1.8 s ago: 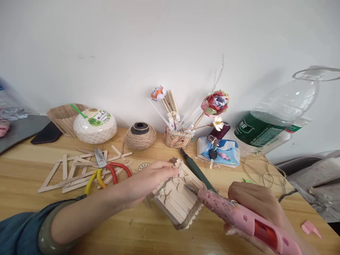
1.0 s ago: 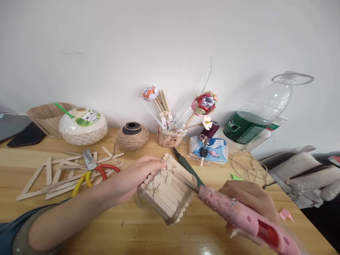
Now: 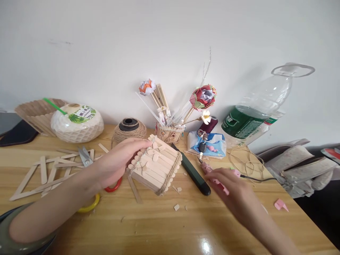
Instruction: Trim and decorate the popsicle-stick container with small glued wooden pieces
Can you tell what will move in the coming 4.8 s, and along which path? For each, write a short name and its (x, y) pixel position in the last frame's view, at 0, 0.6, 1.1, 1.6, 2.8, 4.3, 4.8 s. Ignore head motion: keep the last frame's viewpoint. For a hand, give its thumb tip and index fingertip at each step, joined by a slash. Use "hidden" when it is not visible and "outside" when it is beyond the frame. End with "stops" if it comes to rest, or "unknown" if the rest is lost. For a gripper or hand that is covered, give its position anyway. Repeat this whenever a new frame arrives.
popsicle-stick container: (156, 165) (155, 165) (159, 167) (158, 170) (157, 173) (158, 174) (162, 166)
pink hot glue gun: (219, 183) (226, 180) stops
small wooden piece: (179, 189) (179, 173) (179, 162) (173, 161) (171, 162) (170, 164) hidden
left hand: (158, 143)/(161, 150) (158, 144)/(160, 148) (157, 145)/(158, 147) (161, 146)/(164, 149) (161, 148)/(160, 154) (164, 151)/(169, 158) (158, 145)/(158, 157)
right hand: (211, 182)/(205, 180) (188, 178)/(186, 185) (182, 164)/(179, 163) (179, 163)/(174, 164) (177, 165)/(175, 163) (175, 165)/(171, 167) (190, 153)/(188, 141)

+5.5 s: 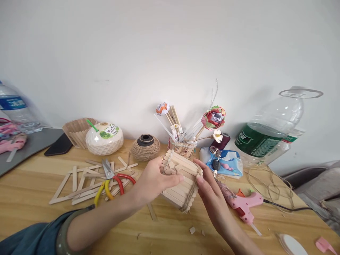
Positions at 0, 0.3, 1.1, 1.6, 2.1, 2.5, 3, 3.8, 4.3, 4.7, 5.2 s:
popsicle-stick container: (181, 180) (181, 180) (185, 178) (194, 178) (199, 182) (196, 177) (190, 189) (189, 188) (189, 189) (189, 190) (189, 192)
left hand: (188, 177)/(184, 163) (190, 179)/(185, 168) (189, 184)/(190, 168) (191, 199)/(201, 179) (193, 203)/(206, 191) (194, 201)/(197, 182) (188, 195)/(187, 173) (191, 195)/(194, 173) (189, 195)/(193, 171) (190, 195)/(192, 168) (189, 196)/(191, 174)
right hand: (197, 173)/(192, 160) (198, 175)/(193, 160) (203, 180)/(199, 160) (209, 206)/(211, 164) (201, 210)/(225, 171) (208, 200)/(216, 163) (210, 174)/(202, 165) (199, 187)/(197, 184) (199, 186)/(199, 188) (201, 188)/(200, 191) (204, 187)/(198, 185)

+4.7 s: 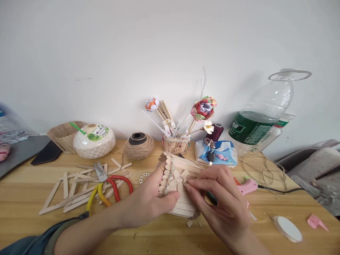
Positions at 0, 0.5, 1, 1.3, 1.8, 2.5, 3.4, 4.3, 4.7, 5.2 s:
popsicle-stick container: (181, 186) (181, 187) (181, 191) (179, 192) (179, 194) (175, 189) (168, 158) (162, 199) (162, 194) (165, 174)
dark green utility knife: (211, 198) (211, 198) (211, 198) (211, 198) (211, 198) (211, 198) (197, 175) (203, 186) (202, 195) (206, 194)
left hand: (181, 191)/(184, 163) (180, 191)/(183, 168) (175, 195)/(181, 169) (173, 183)/(181, 164) (173, 169)/(184, 164) (172, 163)/(178, 166) (165, 169)/(165, 155) (144, 205)/(154, 190) (148, 196)/(167, 177) (163, 180)/(166, 160)
right hand: (192, 182)/(190, 185) (195, 180)/(188, 180) (189, 181)/(186, 164) (187, 180)/(186, 166) (187, 181)/(186, 169) (178, 187)/(181, 165) (193, 170)/(195, 165) (186, 174)/(185, 168) (186, 172)/(184, 163) (196, 167)/(202, 157)

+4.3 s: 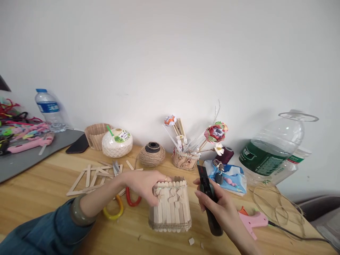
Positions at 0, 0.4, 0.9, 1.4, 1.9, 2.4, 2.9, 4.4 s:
popsicle-stick container: (171, 205) (171, 201) (176, 183) (178, 196) (177, 186) (173, 179) (170, 174) (179, 171)
dark green utility knife: (209, 200) (208, 209) (212, 208) (220, 211) (221, 189) (213, 182) (210, 183) (189, 205)
left hand: (155, 207)/(165, 196) (159, 199)/(176, 186) (174, 188)/(177, 171) (177, 174)/(172, 179) (173, 172)/(174, 175) (164, 161)/(172, 164) (163, 159)/(170, 159) (177, 171)/(176, 159)
right hand: (195, 187)/(192, 183) (195, 185)/(192, 178) (204, 182)/(210, 175) (212, 179)/(204, 184) (228, 178)/(226, 179) (215, 185)/(207, 177) (218, 188)/(199, 177) (181, 204)/(178, 192)

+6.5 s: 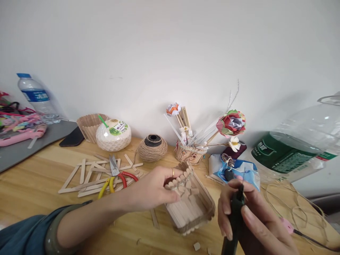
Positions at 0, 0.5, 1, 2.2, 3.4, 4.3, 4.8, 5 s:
popsicle-stick container: (189, 200) (171, 228) (173, 223) (176, 195) (171, 191) (193, 186) (192, 178) (191, 175)
dark green utility knife: (234, 220) (205, 213) (208, 205) (223, 223) (231, 228) (206, 222) stops
left hand: (183, 201)/(195, 193) (171, 218)/(200, 221) (178, 216)/(200, 201) (176, 184)/(183, 171) (177, 174)/(173, 183) (190, 180)/(192, 185) (192, 185)/(196, 191) (192, 188)/(196, 186)
right hand: (247, 202)/(229, 186) (186, 222)/(186, 191) (189, 215)/(186, 191) (199, 203)/(200, 203) (217, 187)/(216, 201) (195, 206)/(194, 213) (198, 208)/(197, 215) (197, 209)/(197, 218)

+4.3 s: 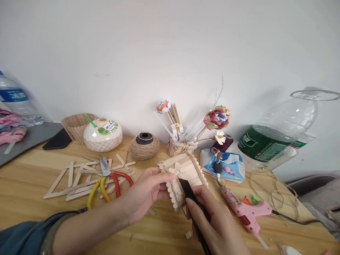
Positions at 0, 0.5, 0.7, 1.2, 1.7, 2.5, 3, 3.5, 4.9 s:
popsicle-stick container: (182, 178) (181, 171) (180, 168) (179, 166) (176, 168) (171, 168) (173, 166) (174, 172) (162, 164)
dark green utility knife: (195, 210) (195, 209) (195, 209) (193, 206) (183, 195) (180, 192) (185, 197) (188, 200) (217, 252)
red paper square: hidden hidden hidden hidden hidden hidden hidden outside (196, 199)
left hand: (179, 173)/(181, 178) (180, 177)/(184, 183) (181, 180)/(185, 178) (182, 181)/(185, 179) (180, 184)/(183, 183) (177, 183)/(179, 186) (175, 178)/(177, 177) (177, 176)/(174, 164) (163, 152)/(160, 151)
right hand: (184, 197)/(184, 204) (187, 198)/(187, 205) (186, 199)/(187, 207) (186, 203)/(184, 207) (195, 214)/(183, 201) (195, 208)/(181, 197) (187, 199)/(181, 198) (184, 199)/(182, 200) (191, 201)/(190, 210)

